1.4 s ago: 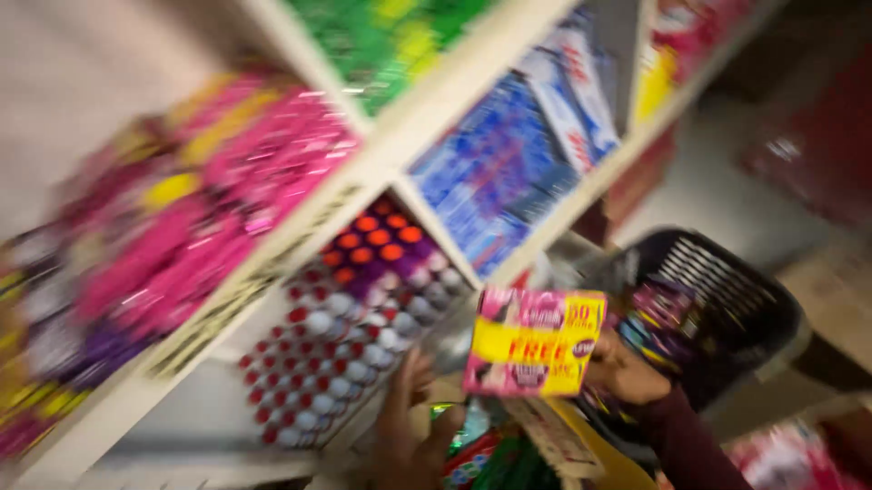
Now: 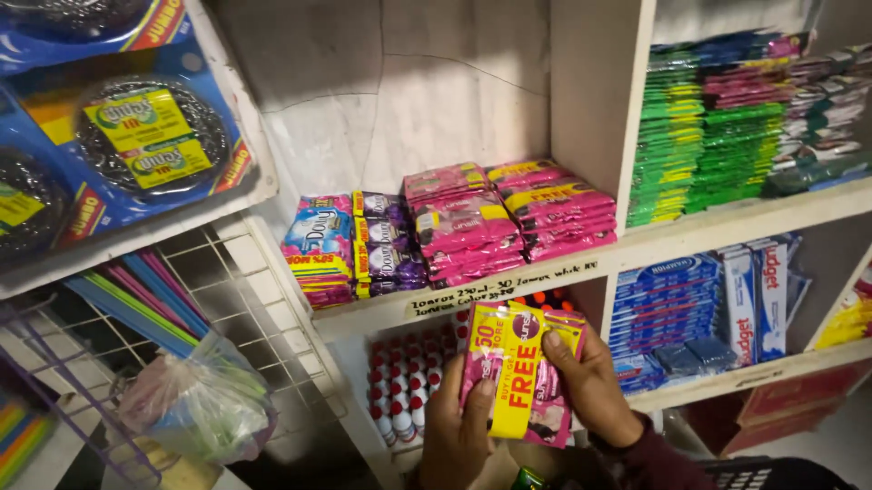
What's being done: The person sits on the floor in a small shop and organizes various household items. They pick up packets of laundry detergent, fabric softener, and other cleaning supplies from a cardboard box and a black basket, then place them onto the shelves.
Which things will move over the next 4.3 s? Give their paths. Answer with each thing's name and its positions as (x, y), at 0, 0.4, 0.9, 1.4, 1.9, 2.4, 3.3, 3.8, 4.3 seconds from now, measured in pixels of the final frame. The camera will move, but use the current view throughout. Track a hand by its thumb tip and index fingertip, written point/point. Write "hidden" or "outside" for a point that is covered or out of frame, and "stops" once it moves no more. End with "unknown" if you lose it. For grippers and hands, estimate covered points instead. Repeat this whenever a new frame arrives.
pink Sunsilk sachet pack with yellow FREE band: (522, 373) (496, 351) (533, 368) (566, 395) (577, 397) (590, 390) (614, 394) (615, 393) (628, 385)
pink Sunsilk sachet pack with yellow FREE band: (463, 220) (463, 220) (463, 220) (466, 220) (421, 158) (426, 215) (434, 198) (419, 209) (454, 224)
left hand: (484, 383)/(485, 360) (452, 339)/(451, 324) (494, 248)/(477, 220) (494, 225)/(494, 212) (408, 145)/(404, 140) (409, 224)/(400, 230) (404, 152)/(393, 126) (372, 206)/(359, 194) (423, 226)/(414, 241)
right hand: (549, 337)/(539, 320) (542, 342)/(530, 327) (583, 361)/(571, 355) (619, 396)/(605, 381) (630, 404)/(619, 392) (644, 398)/(632, 386) (671, 405)/(656, 389) (674, 405)/(662, 389) (690, 401)/(675, 385)

